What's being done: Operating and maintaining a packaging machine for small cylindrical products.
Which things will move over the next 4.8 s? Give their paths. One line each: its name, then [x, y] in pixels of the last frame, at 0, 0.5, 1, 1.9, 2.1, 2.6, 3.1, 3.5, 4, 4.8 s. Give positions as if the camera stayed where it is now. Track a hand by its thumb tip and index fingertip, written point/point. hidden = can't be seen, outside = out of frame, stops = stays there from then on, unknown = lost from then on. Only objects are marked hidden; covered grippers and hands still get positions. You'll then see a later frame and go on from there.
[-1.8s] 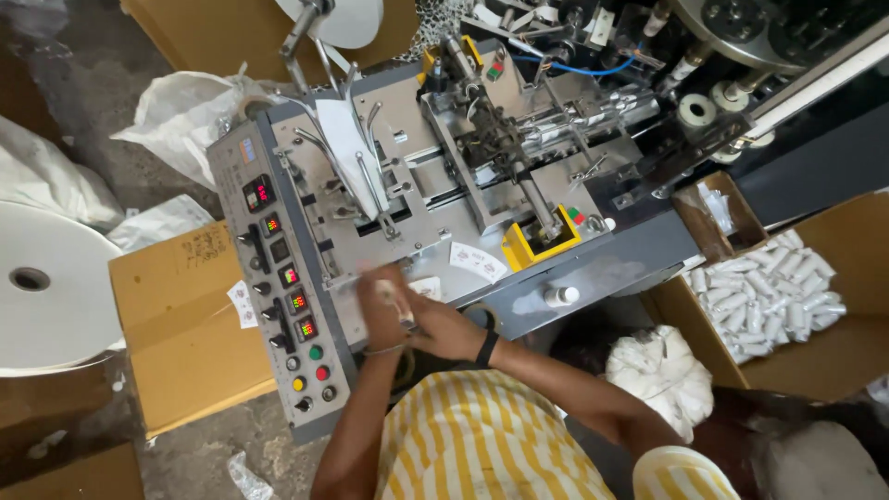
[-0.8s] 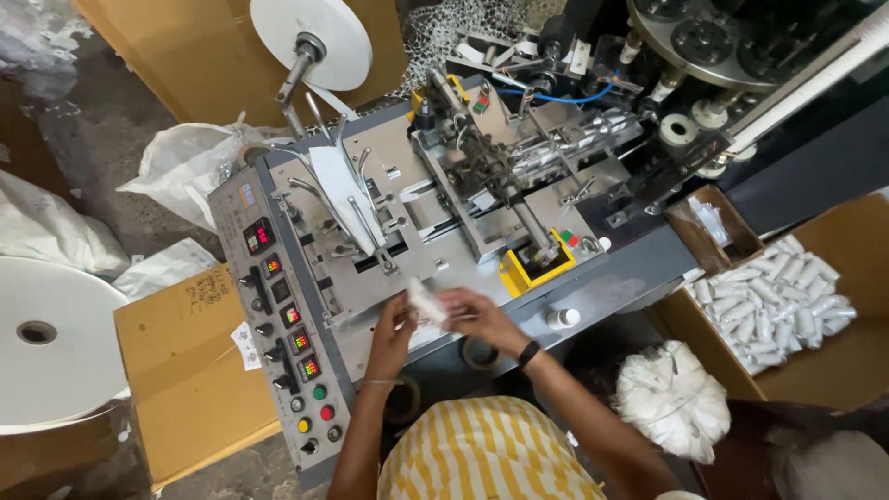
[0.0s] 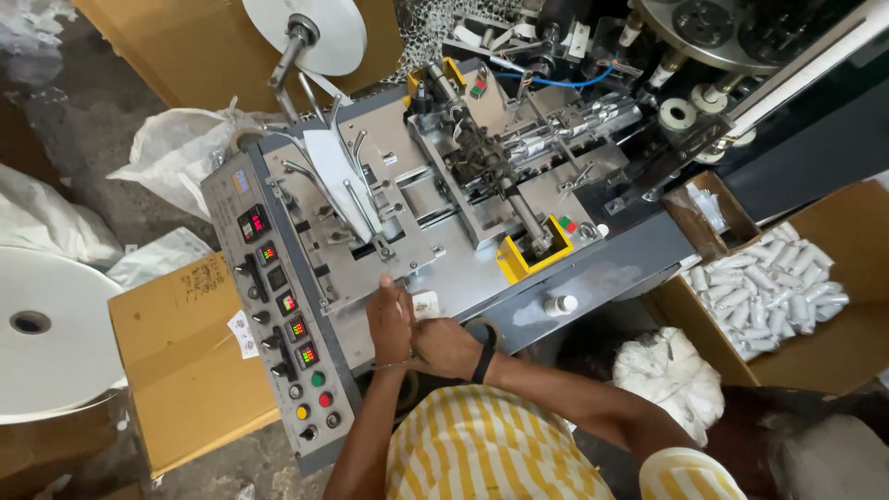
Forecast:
stack of white paper cup blanks: [413, 319] [410, 325] [431, 350] [425, 338] [425, 336] [426, 316] [392, 319] [392, 316] [409, 318] [407, 321]
left hand: [378, 283]/[403, 320] [405, 337]/[393, 323] [430, 358]/[432, 360] [438, 362]/[437, 354] [439, 361]/[438, 353] [410, 338]/[400, 316] [403, 331]/[382, 307] [404, 331]/[385, 310] [413, 331]/[396, 307] [400, 322]/[394, 306]
right hand: [403, 364]/[413, 342] [414, 338]/[414, 296] [411, 345]/[406, 313] [414, 345]/[396, 316] [414, 348]/[399, 321] [437, 327]/[422, 293] [414, 342]/[383, 302] [410, 347]/[387, 299] [420, 333]/[404, 293] [421, 345]/[404, 305]

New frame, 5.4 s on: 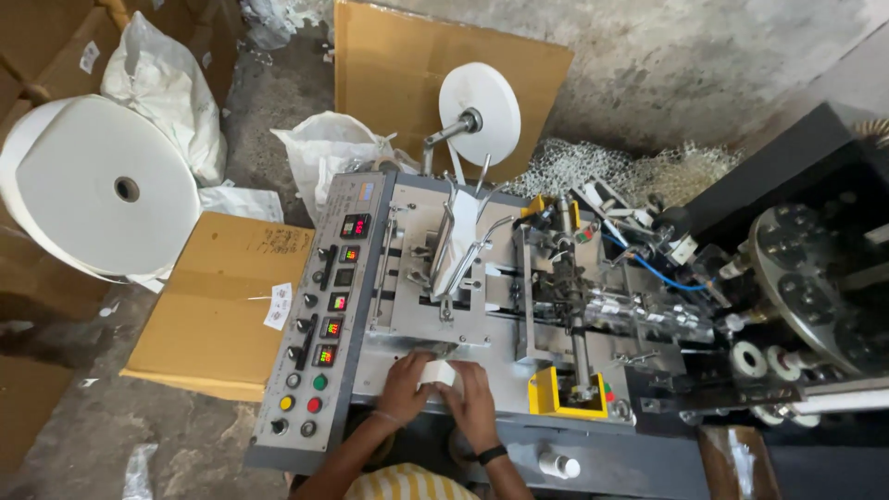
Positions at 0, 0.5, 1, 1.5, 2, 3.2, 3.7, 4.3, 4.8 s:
stack of white paper cup blanks: [438, 374] [476, 252] [465, 215] [466, 216] [464, 212] [473, 226] stops
long stack of white paper cups: [840, 403] [840, 403] [840, 403] [840, 403] [840, 403] [840, 403] [840, 403] outside outside
left hand: [427, 388]/[432, 361] [423, 351]/[410, 321] [395, 391]/[384, 374] [420, 421]/[409, 408] [417, 433]/[408, 418] unknown
right hand: [441, 387]/[452, 362] [488, 298]/[490, 293] [487, 263]/[493, 253] [477, 268]/[479, 260] [485, 218]/[483, 200] [507, 431]/[497, 407] [813, 406]/[855, 402] outside outside

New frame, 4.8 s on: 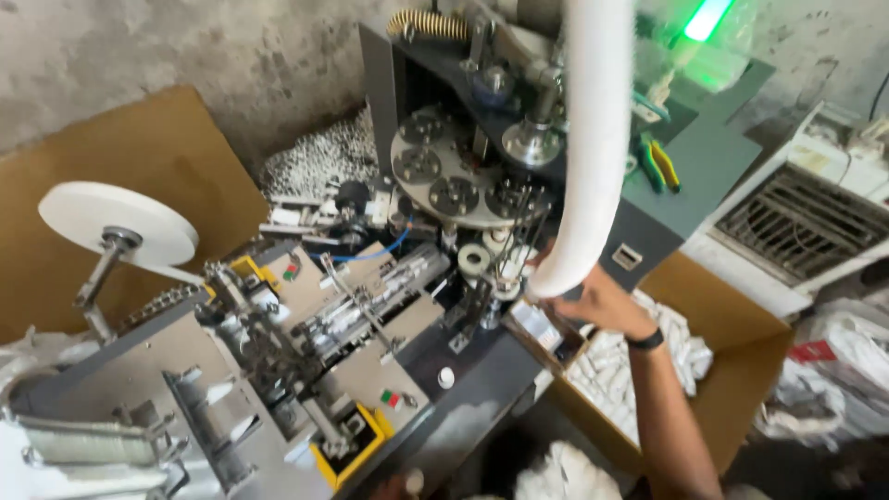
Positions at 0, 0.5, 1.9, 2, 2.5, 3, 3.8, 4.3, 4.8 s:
long stack of white paper cups: [594, 153] [495, 370] [430, 310] [441, 307] [450, 354] [412, 378] [418, 365] stops
brown printed paper cup: hidden hidden hidden hidden hidden [580, 134] [580, 134] [577, 129] [569, 152]
left hand: [418, 494]/[402, 462] outside [437, 476]/[422, 477] [436, 476]/[420, 476] [433, 487]/[421, 488] [427, 492]/[416, 494] [443, 473]/[429, 471] [445, 473]/[432, 472] [452, 461]/[437, 455]
right hand: [550, 311]/[543, 251] [551, 453]/[535, 406] [417, 335]/[415, 315] [426, 334]/[423, 313] [444, 373]/[445, 356] [421, 390]/[419, 365] [561, 242]/[553, 238] [594, 134]/[598, 128] [597, 157]/[603, 151]

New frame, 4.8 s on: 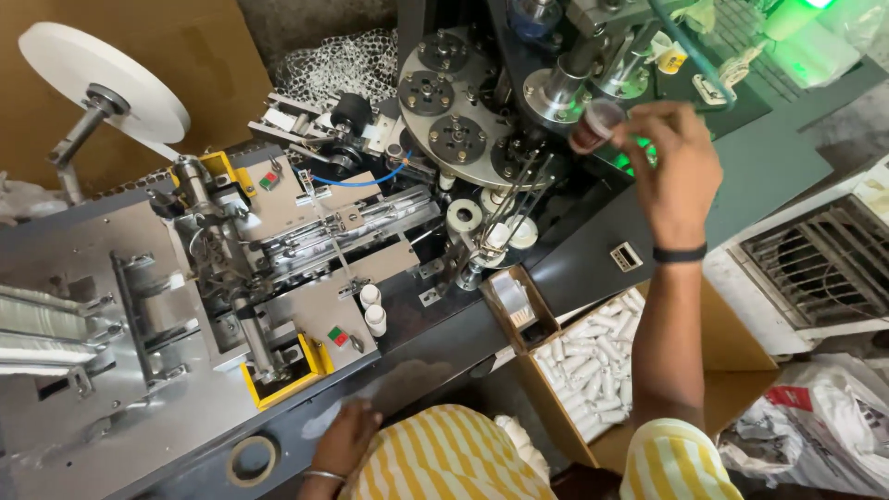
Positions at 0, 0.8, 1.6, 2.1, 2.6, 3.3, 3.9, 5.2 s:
brown printed paper cup: [594, 125] [294, 362] [180, 305] [195, 279] [194, 280] [185, 282] [213, 335] [583, 149]
left hand: [378, 419]/[366, 408] [289, 399]/[238, 395] [153, 317]/[123, 305] [169, 286]/[154, 271] [171, 289]/[155, 274] [170, 290]/[149, 276] [216, 346]/[178, 328] [358, 360]/[323, 327]
right hand: [616, 140]/[625, 133] [250, 417]/[256, 405] [302, 426]/[303, 390] [437, 492]/[449, 475] outside outside [289, 384]/[288, 358] [583, 178]/[594, 166]

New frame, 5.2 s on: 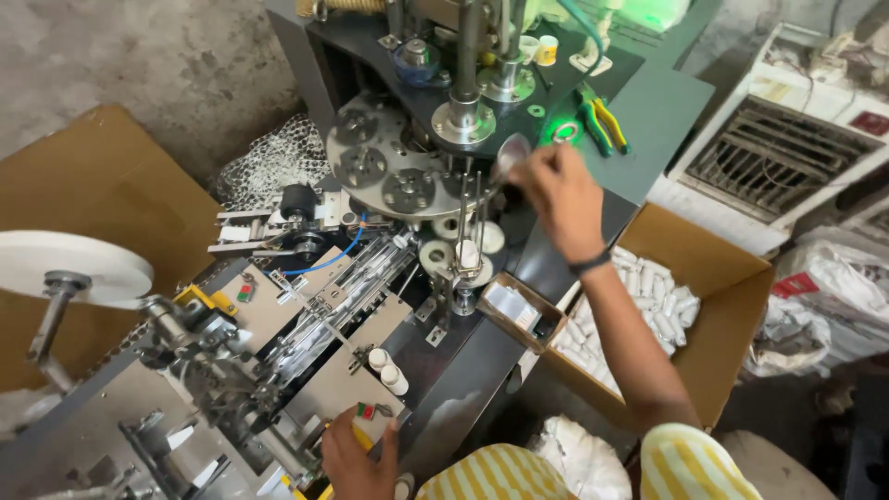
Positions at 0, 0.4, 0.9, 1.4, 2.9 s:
brown printed paper cup: [510, 158] [517, 111] [518, 110] [518, 110] hidden
short stack of white paper cups: [469, 256] [469, 256] [469, 256] [470, 246] [424, 389]
left hand: [395, 424]/[351, 408] [387, 462]/[350, 458] [397, 450]/[363, 442] [408, 456]/[379, 447] outside
right hand: [518, 185]/[521, 172] [518, 120]/[522, 114] [490, 206]/[498, 197] [468, 263]/[464, 231] [427, 398]/[424, 376]

